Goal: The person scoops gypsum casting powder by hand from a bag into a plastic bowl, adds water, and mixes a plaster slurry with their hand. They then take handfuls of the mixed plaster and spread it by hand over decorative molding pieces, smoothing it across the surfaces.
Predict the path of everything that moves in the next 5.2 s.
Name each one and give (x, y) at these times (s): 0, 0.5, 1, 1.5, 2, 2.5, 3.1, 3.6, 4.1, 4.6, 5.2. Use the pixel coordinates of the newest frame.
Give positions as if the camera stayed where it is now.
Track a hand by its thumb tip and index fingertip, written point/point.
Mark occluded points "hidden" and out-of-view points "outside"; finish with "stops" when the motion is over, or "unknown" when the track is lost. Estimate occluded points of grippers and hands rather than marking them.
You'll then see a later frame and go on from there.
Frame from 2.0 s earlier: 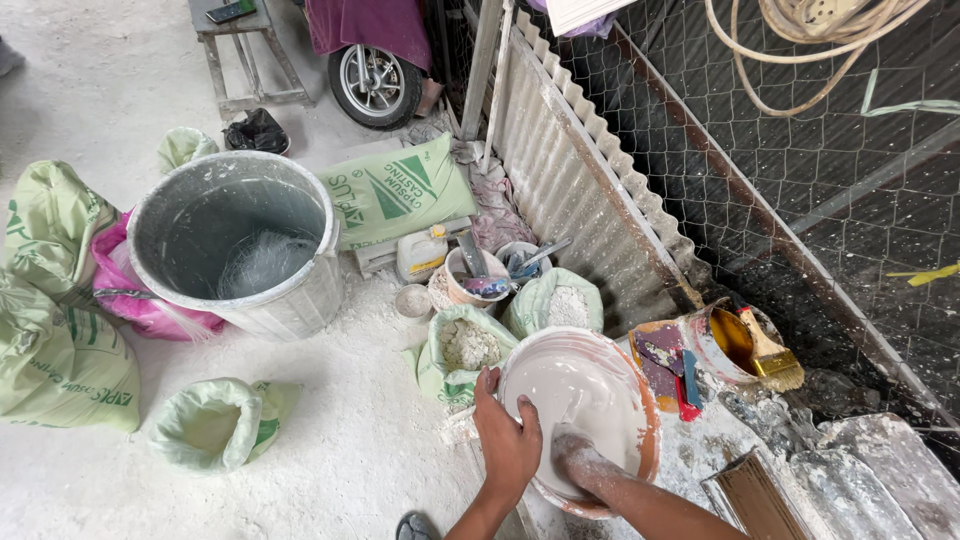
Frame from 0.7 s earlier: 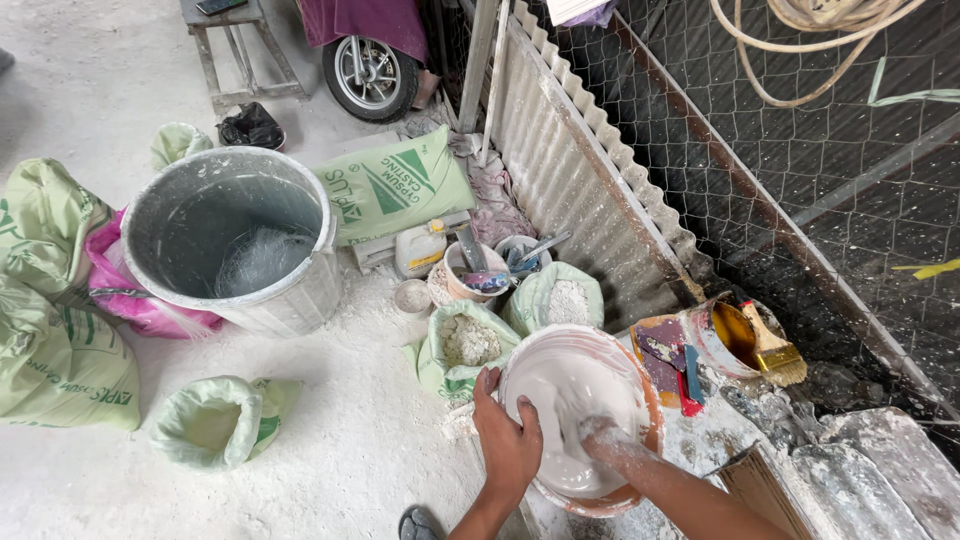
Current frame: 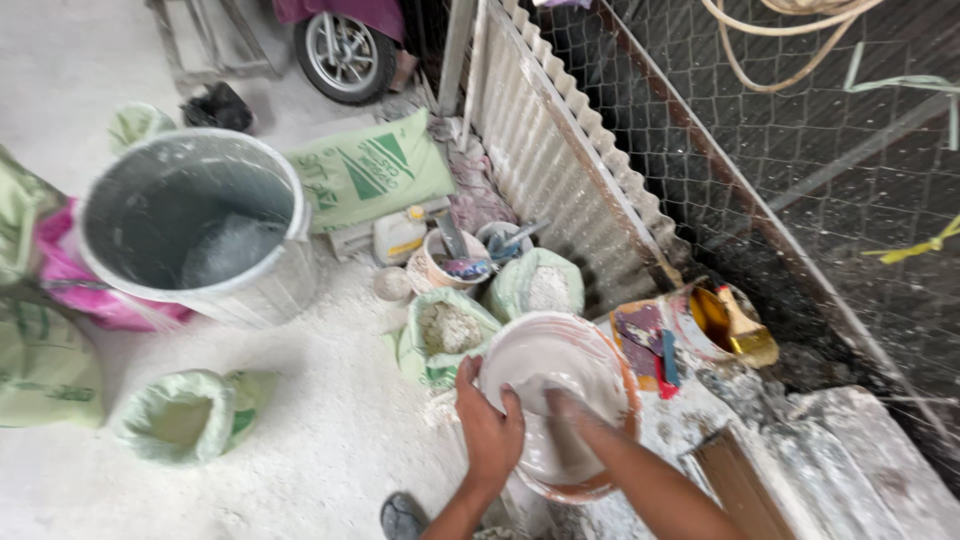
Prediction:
small rectangular plastic scoop: hidden hidden hidden hidden hidden hidden hidden hidden hidden (605, 413) (654, 453)
left hand: (504, 389)/(467, 358) (503, 393)/(466, 363) (504, 393)/(465, 363) (506, 395)/(467, 362) (507, 394)/(468, 362) (507, 395)/(469, 363) (506, 396)/(467, 363) (500, 398)/(462, 367) (422, 410)/(397, 384) (582, 467)/(566, 448) (634, 447)/(627, 425)
right hand: (526, 389)/(522, 390) (531, 420)/(526, 422) (540, 433)/(537, 434) (530, 389)/(530, 392) (543, 441)/(542, 446) (515, 433)/(517, 437) (549, 357)/(550, 363) (548, 375)/(549, 376) (542, 388)/(540, 377) (721, 427)/(714, 421) outside

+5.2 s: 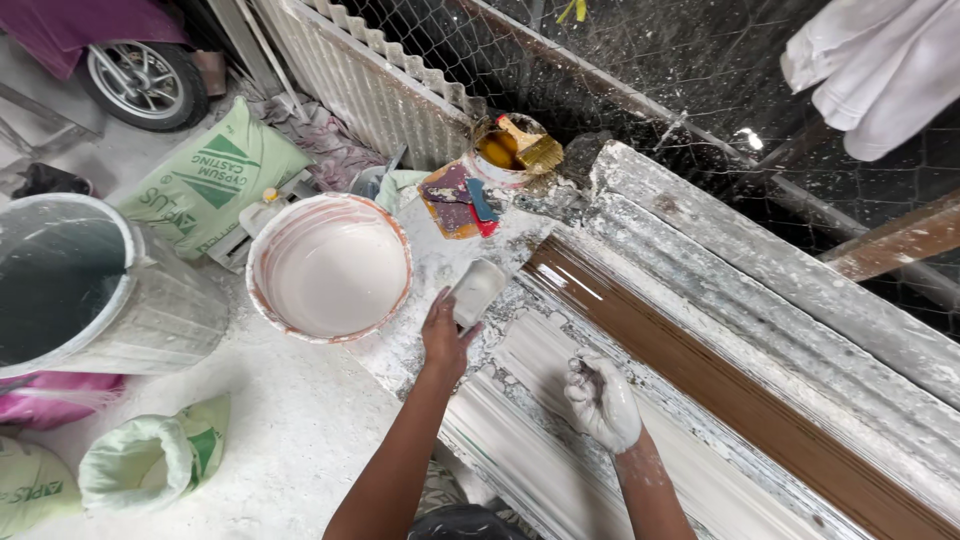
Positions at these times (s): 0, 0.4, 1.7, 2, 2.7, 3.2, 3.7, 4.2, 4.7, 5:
small rectangular plastic scoop: (475, 293) (374, 247) (368, 265) (350, 252) (438, 226) (541, 258) (533, 266) (600, 306) (798, 435) outside
left hand: (449, 294)/(449, 282) (341, 261)/(342, 242) (341, 277)/(347, 267) (324, 271)/(326, 258) (404, 235)/(411, 223) (514, 260)/(516, 248) (510, 263)/(512, 251) (581, 299)/(586, 281) (786, 422)/(789, 403) outside
right hand: (588, 358)/(583, 359) (510, 335)/(505, 337) (479, 326)/(472, 323) (488, 329)/(481, 326) (617, 386)/(610, 382) (739, 492)/(728, 483) (713, 457)/(697, 459) (774, 521)/(767, 515) outside outside

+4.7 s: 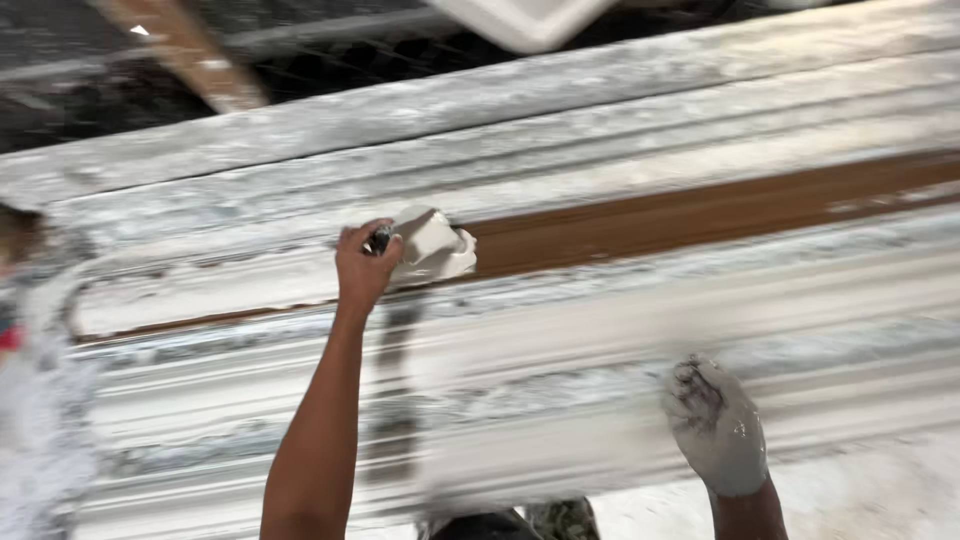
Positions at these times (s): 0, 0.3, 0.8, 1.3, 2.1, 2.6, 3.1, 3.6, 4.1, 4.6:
small rectangular plastic scoop: (422, 239) (636, 199) outside outside outside outside (812, 180) (474, 242) (107, 292) (19, 322)
left hand: (400, 240)/(393, 222) (603, 198)/(593, 179) (928, 148)/(920, 120) outside outside outside (807, 192)/(781, 171) (499, 241)/(465, 221) (178, 298)/(138, 287) (109, 339)/(64, 322)
right hand: (707, 367)/(698, 361) (957, 364)/(943, 355) outside outside outside outside (893, 130)/(866, 138) (602, 169)/(583, 177) (384, 224)/(379, 237) (140, 219)/(146, 235)

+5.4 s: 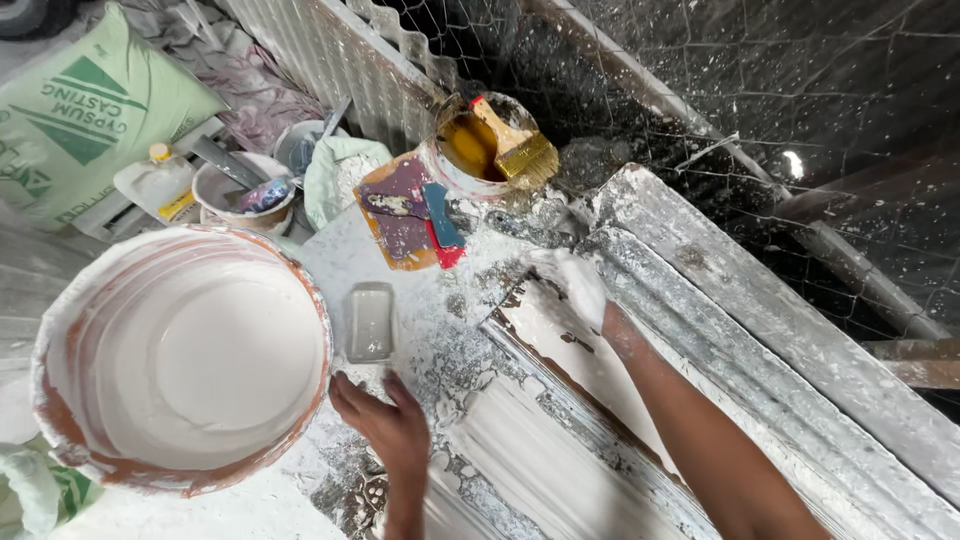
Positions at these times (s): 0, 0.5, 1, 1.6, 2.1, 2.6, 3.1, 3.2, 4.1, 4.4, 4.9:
left hand: (386, 372)/(334, 368) (549, 322)/(499, 294) (598, 373)/(551, 351) outside outside outside outside outside outside outside outside
right hand: (557, 250)/(529, 256) (542, 302)/(522, 281) (623, 364)/(603, 344) outside outside outside outside outside outside outside outside

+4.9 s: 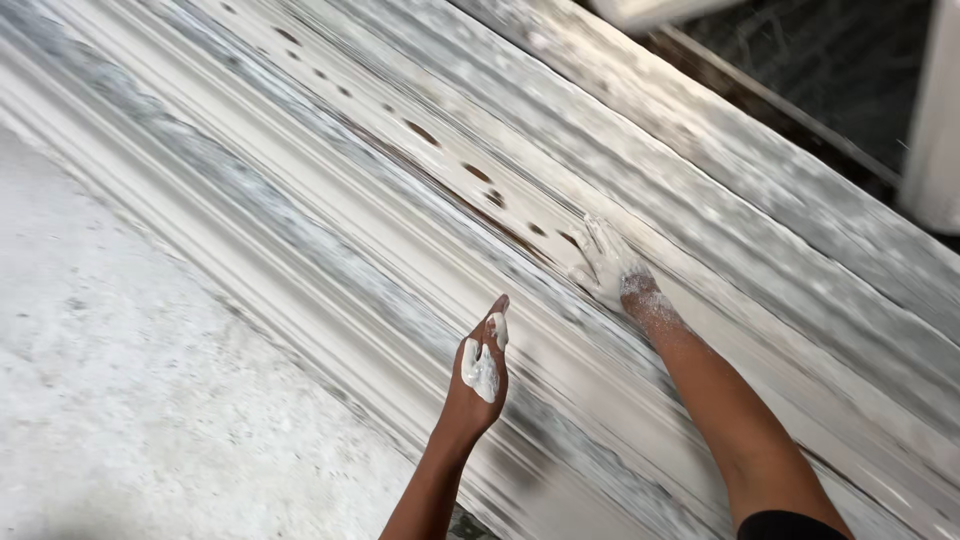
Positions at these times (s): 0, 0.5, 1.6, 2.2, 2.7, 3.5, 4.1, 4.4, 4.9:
left hand: (494, 333)/(503, 304) (278, 151)/(304, 142) outside outside outside outside outside outside outside
right hand: (568, 271)/(573, 225) (352, 121)/(345, 76) outside outside outside outside outside outside outside

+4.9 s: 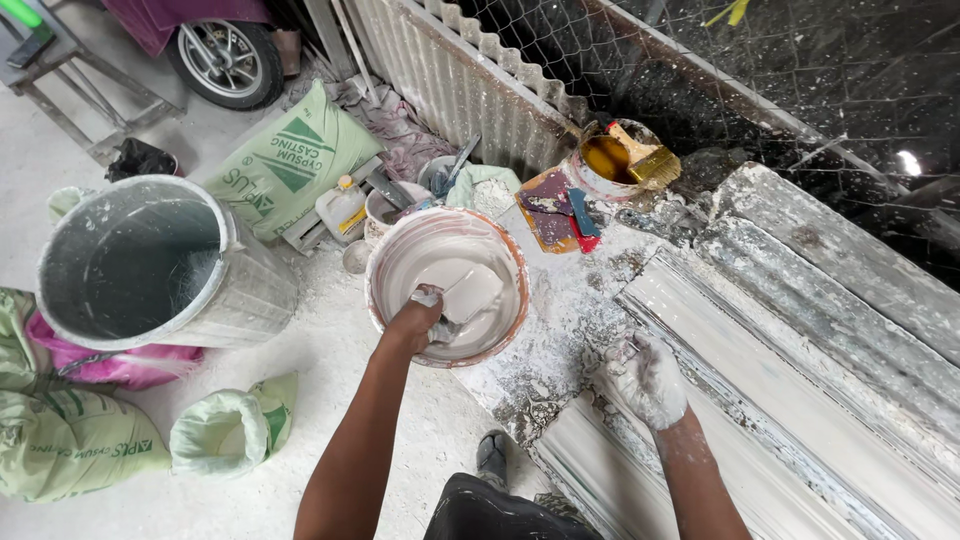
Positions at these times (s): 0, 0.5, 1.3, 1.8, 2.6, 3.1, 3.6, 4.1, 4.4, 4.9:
small rectangular plastic scoop: (471, 293) (490, 243) (651, 271) (642, 274) (782, 376) outside outside outside outside outside
left hand: (455, 284)/(452, 271) (446, 253)/(462, 240) (621, 258)/(628, 255) (620, 267)/(624, 255) (764, 361)/(770, 347) outside outside outside outside outside
right hand: (639, 334)/(627, 333) (709, 371)/(701, 376) (863, 517)/(858, 521) (840, 504)/(833, 499) outside outside outside outside outside outside

